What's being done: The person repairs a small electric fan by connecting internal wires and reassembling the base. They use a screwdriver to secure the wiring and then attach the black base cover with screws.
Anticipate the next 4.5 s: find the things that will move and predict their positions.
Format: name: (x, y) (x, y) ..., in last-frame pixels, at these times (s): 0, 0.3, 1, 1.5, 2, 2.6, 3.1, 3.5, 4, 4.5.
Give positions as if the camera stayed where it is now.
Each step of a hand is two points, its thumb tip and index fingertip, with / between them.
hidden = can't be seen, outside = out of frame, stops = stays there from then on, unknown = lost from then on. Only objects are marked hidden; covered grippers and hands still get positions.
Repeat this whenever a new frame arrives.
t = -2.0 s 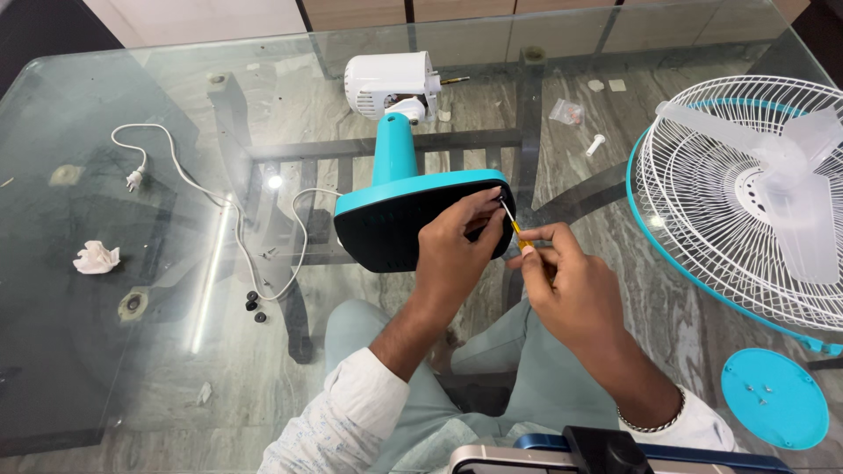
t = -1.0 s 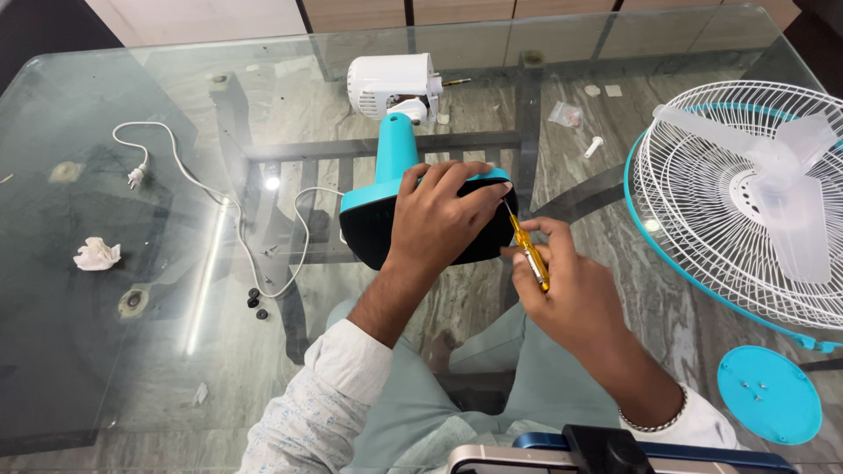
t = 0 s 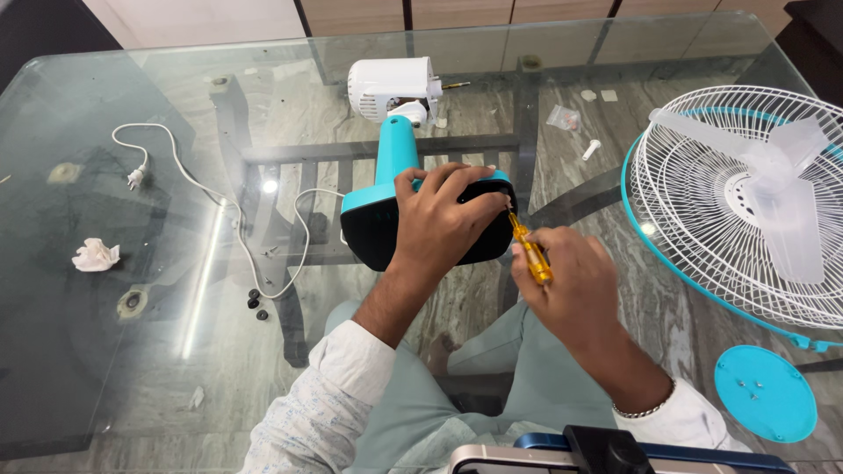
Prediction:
right hand: (513, 252)/(535, 241) (506, 270)/(511, 246) (502, 257)/(527, 254) (521, 283)/(518, 277) (498, 284)/(526, 280) (513, 289)/(528, 279) (527, 290)/(513, 282) (508, 272)/(539, 278) (521, 294)/(506, 286) (525, 283)/(516, 277)

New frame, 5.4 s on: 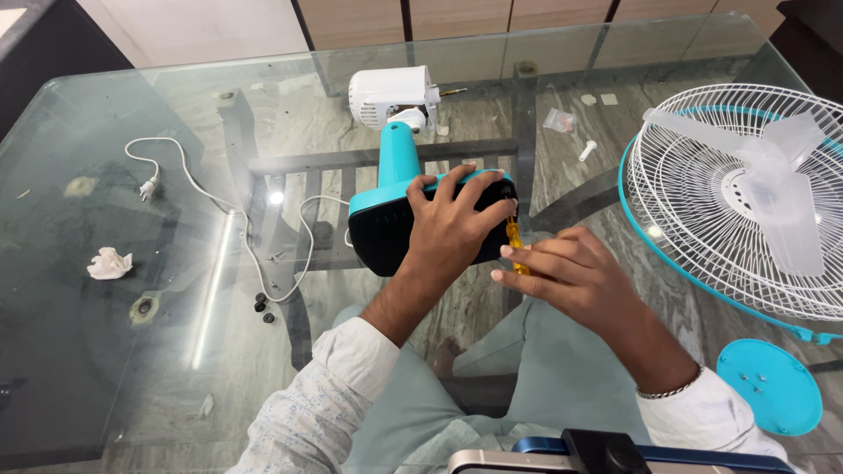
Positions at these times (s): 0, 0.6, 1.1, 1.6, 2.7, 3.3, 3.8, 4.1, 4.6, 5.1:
yellow-handled screwdriver: (514, 237) (534, 236) (531, 239) (532, 235) (527, 234) (559, 251) (579, 226) (580, 235) (566, 230) (566, 230)
teal and white fan body with black base: (407, 192) (408, 193) (409, 193) (411, 194) (410, 196) (410, 197) (416, 198) (417, 196) (439, 190) (442, 194)
left hand: (497, 211)/(506, 208) (499, 212)/(514, 205) (498, 211)/(512, 203) (484, 203)/(485, 155) (485, 205)/(489, 166) (485, 211)/(485, 161) (372, 250)/(335, 218) (364, 255)/(351, 228) (389, 247)/(384, 214) (382, 242)/(381, 212)
right hand: (518, 281)/(501, 275) (526, 251)/(556, 264) (523, 272)/(535, 260) (530, 250)/(533, 220) (535, 233)/(516, 223) (567, 245)/(544, 241) (571, 235)/(583, 221) (569, 242)/(586, 225) (514, 207)/(541, 173) (513, 216)/(542, 188)

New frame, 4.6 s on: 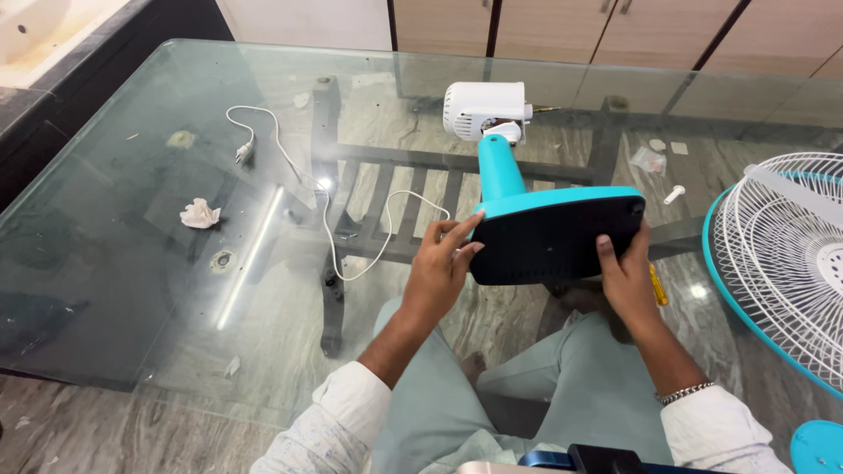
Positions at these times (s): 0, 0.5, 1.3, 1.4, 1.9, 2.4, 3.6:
small black rubber foot: (329, 274) (329, 274) (329, 274) (329, 274) (329, 274) (327, 260) (470, 224)
left hand: (475, 248)/(480, 215) (470, 242)/(478, 213) (329, 237)/(325, 226) (316, 243)/(311, 232) (319, 271)/(311, 255) (315, 264)/(309, 257) (413, 214)/(408, 187)
right hand: (602, 234)/(633, 205) (597, 242)/(629, 221) (599, 242)/(643, 221) (601, 248)/(641, 235) (370, 269)/(368, 257) (326, 257)/(324, 248) (473, 221)/(473, 211)

